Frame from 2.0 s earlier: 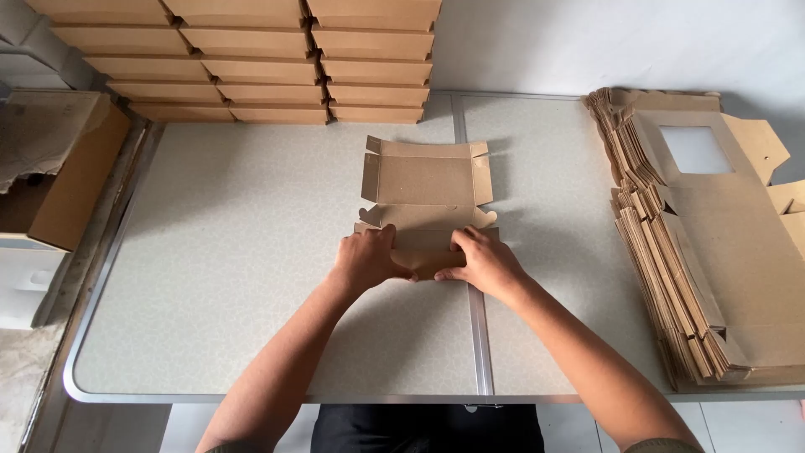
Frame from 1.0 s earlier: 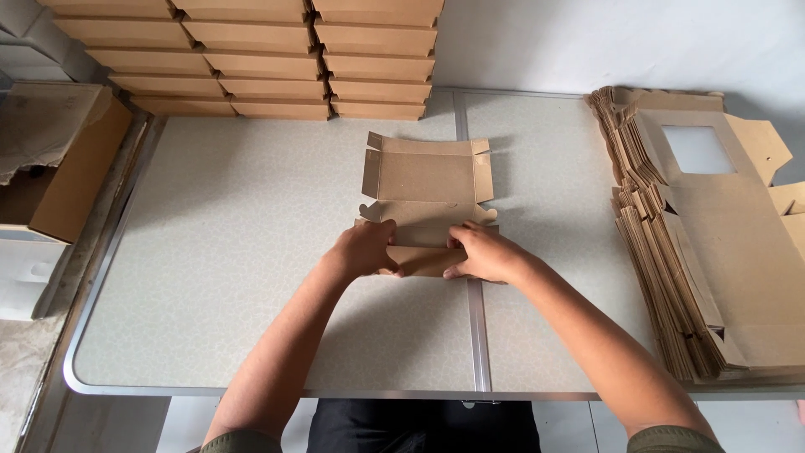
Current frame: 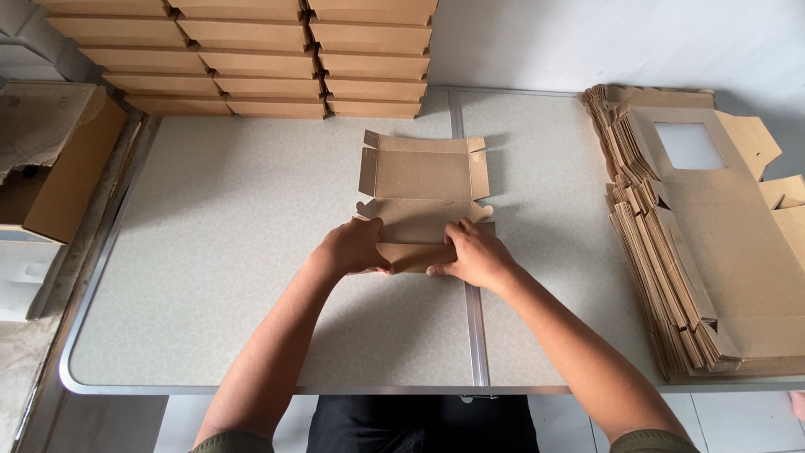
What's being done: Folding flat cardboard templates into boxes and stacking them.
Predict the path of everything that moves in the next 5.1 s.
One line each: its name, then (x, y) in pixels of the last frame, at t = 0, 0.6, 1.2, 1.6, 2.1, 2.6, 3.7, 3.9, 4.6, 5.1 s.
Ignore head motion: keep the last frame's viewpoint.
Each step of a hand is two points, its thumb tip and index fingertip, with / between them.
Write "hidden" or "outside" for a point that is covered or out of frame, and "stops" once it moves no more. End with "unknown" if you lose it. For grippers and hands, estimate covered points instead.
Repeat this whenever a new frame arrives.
left hand: (395, 275)/(377, 243) (403, 262)/(378, 260) (392, 268)/(396, 237) (395, 268)/(398, 237) (411, 272)/(429, 244) (430, 288)/(450, 256) (428, 284)/(450, 251) (428, 286)/(452, 252) (362, 237)/(354, 245) (400, 242)/(395, 244)
right hand: (427, 276)/(449, 248) (436, 285)/(457, 265) (490, 233)/(502, 243) (491, 230)/(495, 236) (469, 245)/(468, 247) (467, 255)/(496, 221) (464, 268)/(485, 207) (463, 287)/(473, 212) (439, 279)/(436, 244) (442, 280)/(435, 244)

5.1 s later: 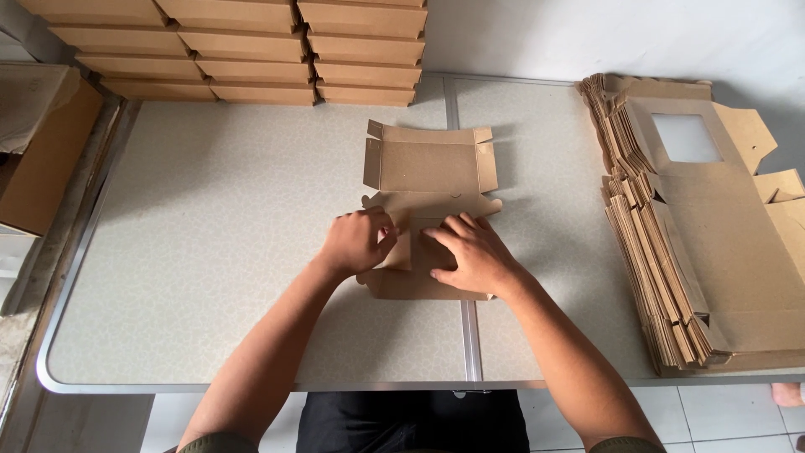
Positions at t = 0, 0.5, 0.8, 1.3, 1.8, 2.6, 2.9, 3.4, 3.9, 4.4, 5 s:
small brown cardboard box template: (430, 204) (430, 204) (429, 204) (430, 204) (430, 205) (431, 205) (428, 205) (432, 203) (427, 199) (423, 196) (417, 192)
left hand: (392, 236)/(387, 238) (382, 229)/(374, 221) (379, 222)/(363, 214) (384, 239)/(362, 222) (388, 249)/(361, 227) (384, 234)/(364, 224) (390, 258)/(366, 228) (408, 266)/(382, 221) (399, 262)/(393, 208) (428, 282)/(415, 256) (428, 272)/(409, 258)
right hand: (435, 274)/(429, 238) (435, 276)/(413, 248) (436, 276)/(412, 248) (436, 276)/(414, 249) (438, 277)/(414, 249) (437, 277)/(414, 250) (438, 278)/(410, 248) (435, 276)/(412, 243) (480, 231)/(472, 220) (453, 266)/(450, 250) (455, 271)/(454, 256)

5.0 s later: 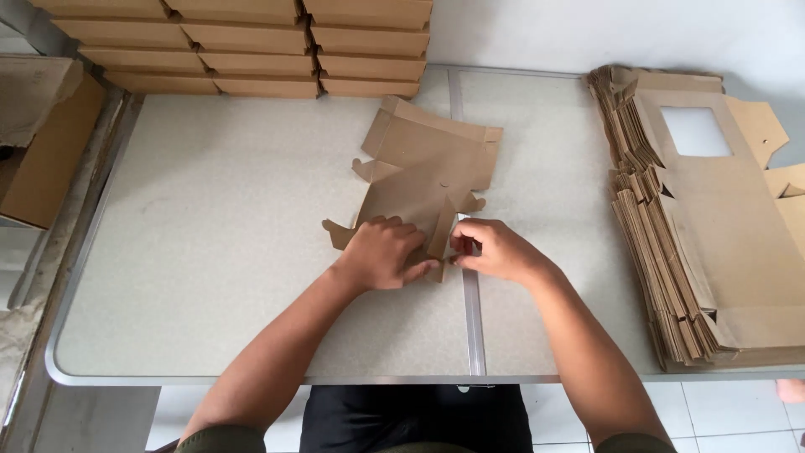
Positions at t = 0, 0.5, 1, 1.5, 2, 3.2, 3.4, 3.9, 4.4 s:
small brown cardboard box template: (421, 186) (417, 188) (406, 178) (408, 184) (490, 205) (492, 215) (489, 210) (481, 186) (460, 174)
left hand: (432, 266)/(413, 252) (428, 254)/(411, 251) (419, 234)/(408, 237) (430, 245)/(423, 243) (425, 256)/(428, 234) (416, 232)/(417, 222) (412, 234)/(410, 214) (415, 255)/(423, 229) (426, 243)/(418, 217)
right hand: (458, 266)/(458, 251) (454, 297)/(460, 271) (429, 257)/(431, 252) (427, 249)/(440, 234) (446, 239)/(447, 237) (446, 229)/(439, 228) (446, 233)/(440, 231) (450, 226)/(448, 226) (443, 227)/(441, 229)

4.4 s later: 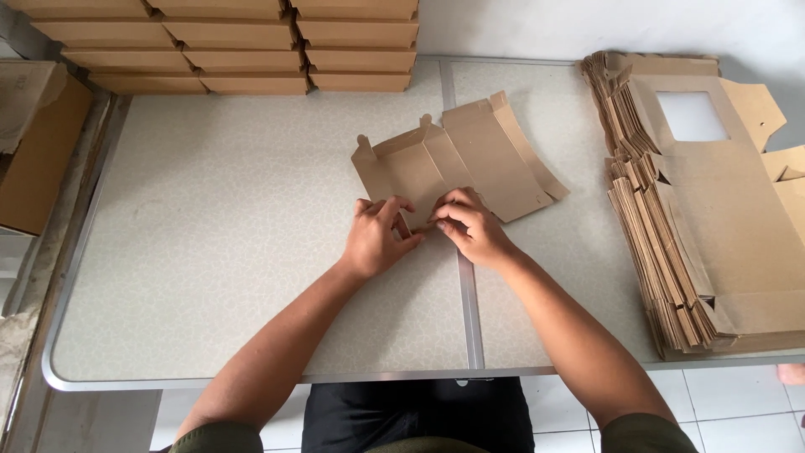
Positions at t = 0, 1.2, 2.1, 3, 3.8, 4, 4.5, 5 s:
small brown cardboard box template: (453, 167) (460, 175) (442, 167) (447, 168) (424, 162) (421, 164) stops
left hand: (420, 238)/(412, 213) (424, 233)/(415, 217) (424, 231)/(414, 230) (373, 212)/(401, 182) (412, 225)/(409, 222) (413, 222)/(411, 220) (414, 217)/(412, 218) (410, 212)/(410, 216)
right hand: (437, 221)/(435, 224) (431, 224)/(432, 227) (435, 231)/(433, 231) (421, 243)/(416, 228) (426, 243)/(432, 239) (424, 235)/(436, 230) (428, 231)/(427, 227) (424, 230)/(424, 226)

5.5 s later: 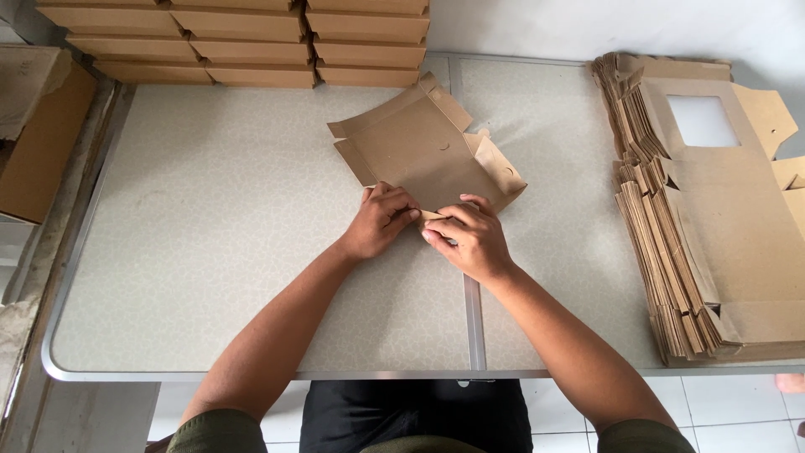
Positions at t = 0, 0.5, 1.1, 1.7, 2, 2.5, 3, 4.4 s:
small brown cardboard box template: (425, 162) (427, 163) (427, 162) (428, 164) (427, 178) (433, 201) (431, 202) (402, 230)
left hand: (417, 213)/(413, 218) (421, 235)/(420, 218) (420, 225)/(421, 219) (423, 246)/(418, 229) (421, 251)/(401, 246) (403, 247)/(396, 246) (402, 250)/(402, 247) (420, 281)/(429, 237)
right hand: (427, 232)/(429, 228) (432, 227)/(432, 224) (441, 238)/(434, 220) (426, 245)/(422, 222) (504, 192)/(501, 176) (492, 190)/(484, 188) (481, 205)/(472, 194) (446, 229)/(449, 197)

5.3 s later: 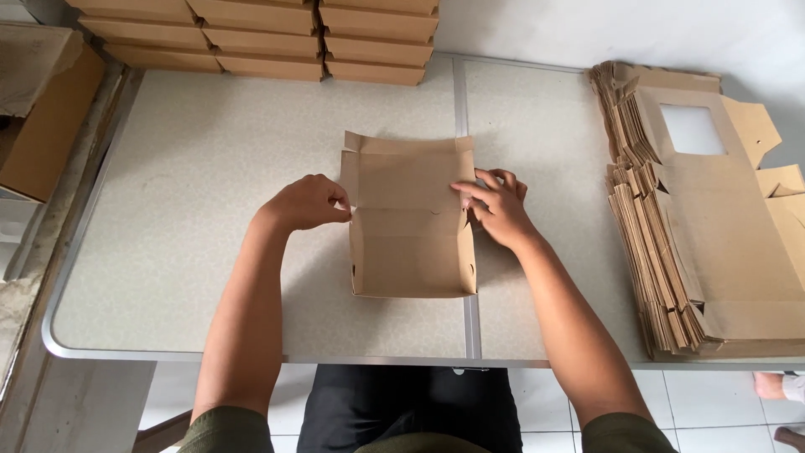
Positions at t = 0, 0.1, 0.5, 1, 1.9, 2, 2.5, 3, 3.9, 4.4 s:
small brown cardboard box template: (410, 221) (411, 223) (411, 224) (413, 225) (420, 237) (422, 237) (423, 236) (423, 239) (426, 255) (424, 254)
left hand: (349, 216)/(342, 218) (356, 219)/(348, 218) (363, 222)/(340, 212) (370, 199)/(340, 146) (370, 208)/(375, 162) (371, 208)/(375, 163) (372, 202)/(376, 163) (370, 198)/(376, 162) (375, 174)/(372, 169) (377, 189)/(373, 187)
right hand: (468, 201)/(458, 188) (473, 211)/(458, 190) (466, 213)/(459, 190) (474, 213)/(473, 172) (474, 202)/(467, 165) (473, 204)/(469, 169) (474, 202)/(467, 176) (477, 200)/(466, 170) (469, 184)/(459, 163) (469, 188)/(468, 190)

